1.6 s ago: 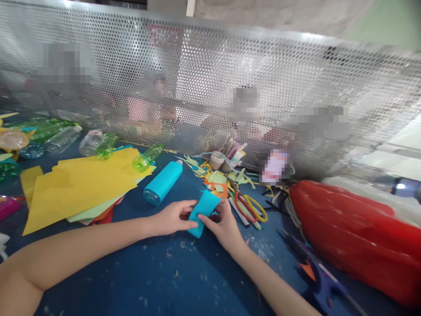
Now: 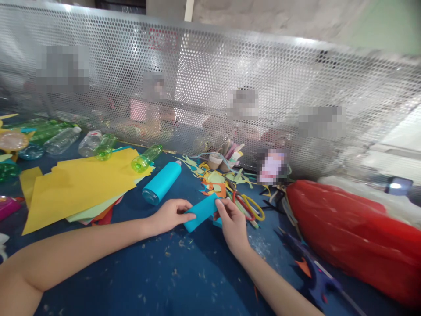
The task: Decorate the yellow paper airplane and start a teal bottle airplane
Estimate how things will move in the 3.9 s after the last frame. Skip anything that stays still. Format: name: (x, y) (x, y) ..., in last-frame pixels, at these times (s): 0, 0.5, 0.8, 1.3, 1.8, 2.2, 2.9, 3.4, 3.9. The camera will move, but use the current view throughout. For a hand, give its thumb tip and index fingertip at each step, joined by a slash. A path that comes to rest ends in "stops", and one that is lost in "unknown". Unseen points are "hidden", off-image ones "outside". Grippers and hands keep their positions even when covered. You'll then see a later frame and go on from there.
teal paper strip: (201, 212) (206, 211) (206, 210) (205, 210) (206, 209) stops
right hand: (216, 200)/(214, 207) (222, 198)/(218, 202) (222, 197)/(218, 203) (222, 197)/(219, 203) (224, 196)/(220, 204) (224, 197)/(220, 203) stops

